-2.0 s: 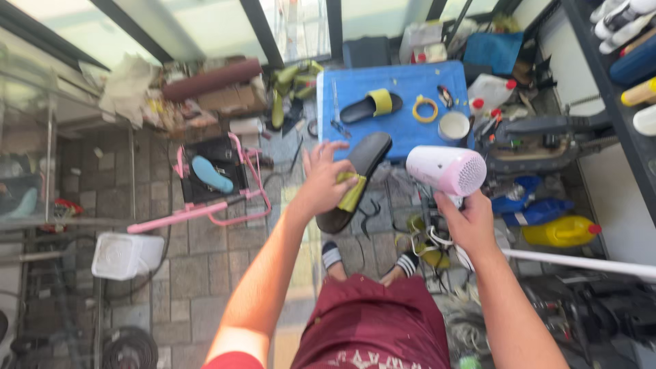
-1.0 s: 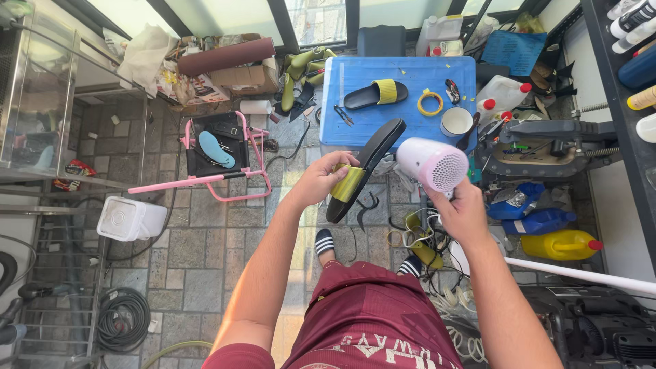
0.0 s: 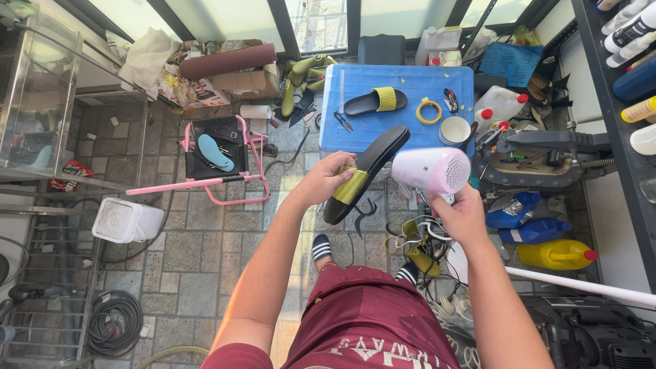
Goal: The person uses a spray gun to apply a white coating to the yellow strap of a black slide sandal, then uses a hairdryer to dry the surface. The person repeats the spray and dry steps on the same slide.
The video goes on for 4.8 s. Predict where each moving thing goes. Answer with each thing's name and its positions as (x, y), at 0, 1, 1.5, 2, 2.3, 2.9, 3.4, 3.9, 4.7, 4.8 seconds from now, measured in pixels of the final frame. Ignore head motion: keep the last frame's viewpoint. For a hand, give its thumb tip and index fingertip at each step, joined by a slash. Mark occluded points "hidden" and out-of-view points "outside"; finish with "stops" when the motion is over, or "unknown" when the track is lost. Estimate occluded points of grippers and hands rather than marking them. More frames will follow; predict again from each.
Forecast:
black slide sandal with yellow strap: (366, 173) (346, 163) (345, 166) (352, 159) (351, 158) (368, 146) (370, 147) (352, 149) (359, 152) (359, 155)
pink and white hairdryer: (432, 171) (312, 249) (400, 193) (426, 176) (451, 175) (455, 156) (438, 155) (428, 183) (429, 163) (435, 162)
left hand: (351, 171)/(352, 169) (337, 167)/(333, 163) (337, 170)/(333, 166) (337, 168)/(339, 160) (342, 158)/(340, 154) (358, 145)/(359, 140) (362, 143)/(359, 139) (351, 129)/(347, 132) (355, 140)/(354, 141) (355, 141)/(354, 143)
right hand: (429, 192)/(433, 182) outside/(275, 276) unknown

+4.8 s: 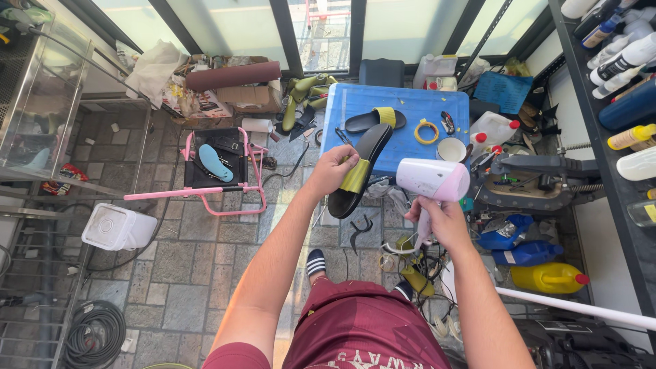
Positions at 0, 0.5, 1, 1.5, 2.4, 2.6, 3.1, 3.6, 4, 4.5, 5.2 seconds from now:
black slide sandal with yellow strap: (360, 171) (358, 170) (349, 170) (345, 167) (344, 183) (343, 184) (344, 185) (342, 177) (342, 179) (347, 182) (348, 183)
pink and white hairdryer: (433, 181) (406, 207) (416, 204) (429, 202) (389, 215) (405, 188) (401, 191) (426, 179) (424, 173) (394, 192) (384, 187)
left hand: (356, 157)/(355, 159) (356, 155)/(354, 160) (345, 152)/(345, 155) (355, 189)/(342, 140) (345, 157)/(327, 162) (344, 158)/(327, 164) (348, 163)/(327, 165) (349, 166)/(324, 157) (348, 164)/(324, 156) (340, 157)/(343, 165) (337, 153)/(345, 162)
right hand: (421, 199)/(416, 201) (407, 228)/(404, 220) (414, 225)/(413, 215) (429, 221)/(427, 212) (400, 226)/(401, 208) (403, 210)/(406, 193) (404, 206)/(406, 197) (421, 201)/(421, 189) (416, 199)/(427, 175) (408, 212)/(409, 193) (399, 206)/(398, 189)

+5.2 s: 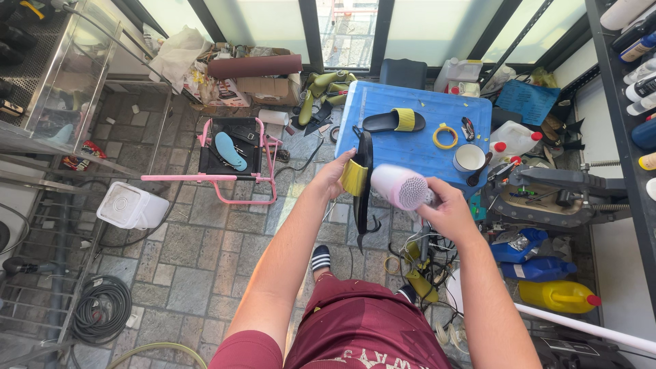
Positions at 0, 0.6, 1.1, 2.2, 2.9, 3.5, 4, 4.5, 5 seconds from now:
black slide sandal with yellow strap: (362, 180) (360, 180) (345, 166) (350, 170) (355, 169) (351, 177) (352, 174) (354, 195) (355, 199)
pink and white hairdryer: (401, 188) (395, 198) (422, 186) (390, 182) (388, 188) (396, 177) (392, 177) (389, 223) (400, 193)
left hand: (353, 149)/(361, 158) (346, 150)/(355, 160) (320, 165)/(335, 156) (326, 170)/(342, 160) (329, 171)/(346, 162) (332, 171)/(354, 165) (338, 168)/(358, 165) (354, 164)/(357, 177) (358, 167)/(360, 181)
right hand: (414, 208)/(415, 190) (411, 212)/(412, 194) (409, 205)/(420, 194) (383, 205)/(392, 196) (385, 211)/(395, 204) (387, 199)/(396, 193) (386, 205)/(393, 190) (401, 238)/(398, 219) (405, 212)/(409, 190)

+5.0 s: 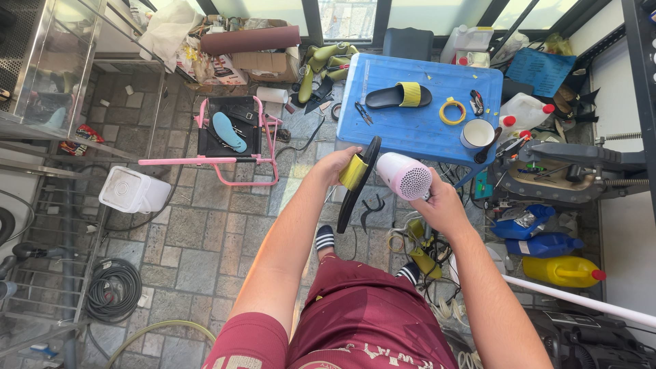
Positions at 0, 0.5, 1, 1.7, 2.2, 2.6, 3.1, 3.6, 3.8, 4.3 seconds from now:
black slide sandal with yellow strap: (358, 181) (358, 182) (357, 181) (356, 183) (356, 184) (355, 184) (354, 178) (350, 164) (346, 154) (363, 163)
pink and white hairdryer: (404, 176) (397, 180) (383, 201) (377, 208) (396, 185) (409, 175) (396, 192) (416, 198) (414, 199) (412, 193)
left hand: (360, 148)/(362, 163) (361, 148)/(361, 162) (360, 148)/(360, 161) (360, 149)/(360, 164) (360, 151)/(359, 165) (362, 152)/(361, 164) (365, 155)/(330, 153) (352, 172)/(340, 142) (337, 166)/(345, 137) (338, 170)/(358, 153)
right hand: (410, 196)/(413, 173) (402, 200)/(411, 180) (397, 220)/(393, 196) (393, 228)/(388, 205) (405, 209)/(404, 179) (411, 197)/(418, 170) (402, 215)/(403, 186) (418, 221)/(420, 205) (418, 222)/(419, 208) (415, 215)/(417, 200)

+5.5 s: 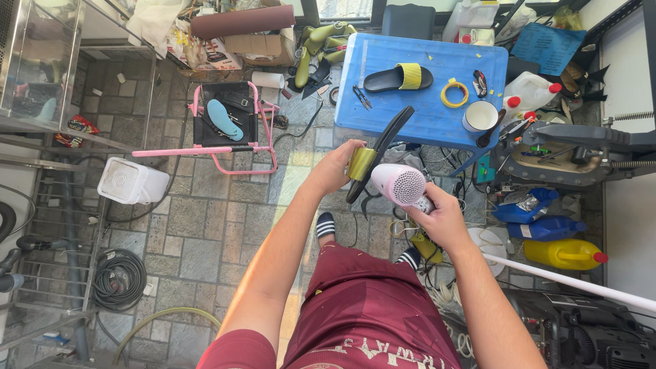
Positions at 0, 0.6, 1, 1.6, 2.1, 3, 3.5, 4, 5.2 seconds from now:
pink and white hairdryer: (400, 184) (411, 183) (409, 187) (415, 182) (410, 186) (403, 189) (400, 193) (415, 171) (401, 185)
right hand: (405, 210)/(408, 192) (411, 211)/(416, 189) (410, 211)/(416, 186) (415, 205)/(422, 182) (411, 206)/(418, 185) (406, 210)/(411, 192) (406, 215)/(410, 195) (413, 194)/(422, 179) (409, 206)/(412, 187)

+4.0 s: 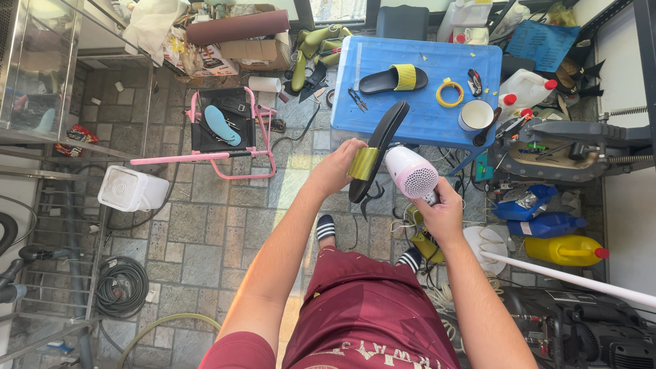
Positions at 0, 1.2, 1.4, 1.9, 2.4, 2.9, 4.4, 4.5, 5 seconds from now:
black slide sandal with yellow strap: (375, 153) (371, 150) (371, 150) (368, 147) (357, 144) (351, 149) (349, 175) (350, 173) (351, 159)
pink and white hairdryer: (412, 172) (398, 186) (403, 178) (389, 197) (393, 194) (394, 200) (397, 189) (393, 194) (426, 178)
left hand: (353, 175)/(363, 146) (351, 174)/(360, 144) (352, 174)/(360, 144) (352, 173)/(357, 140) (351, 171)/(346, 135) (349, 171)/(339, 137) (338, 156)/(339, 169) (335, 156)/(338, 166) (319, 163)/(348, 168)
right hand: (410, 195)/(419, 180) (406, 207)/(409, 188) (408, 198)/(414, 183) (403, 217)/(405, 200) (405, 213)/(407, 197) (412, 216)/(409, 195) (406, 204)/(409, 187) (405, 206)/(407, 190) (413, 199)/(428, 184)

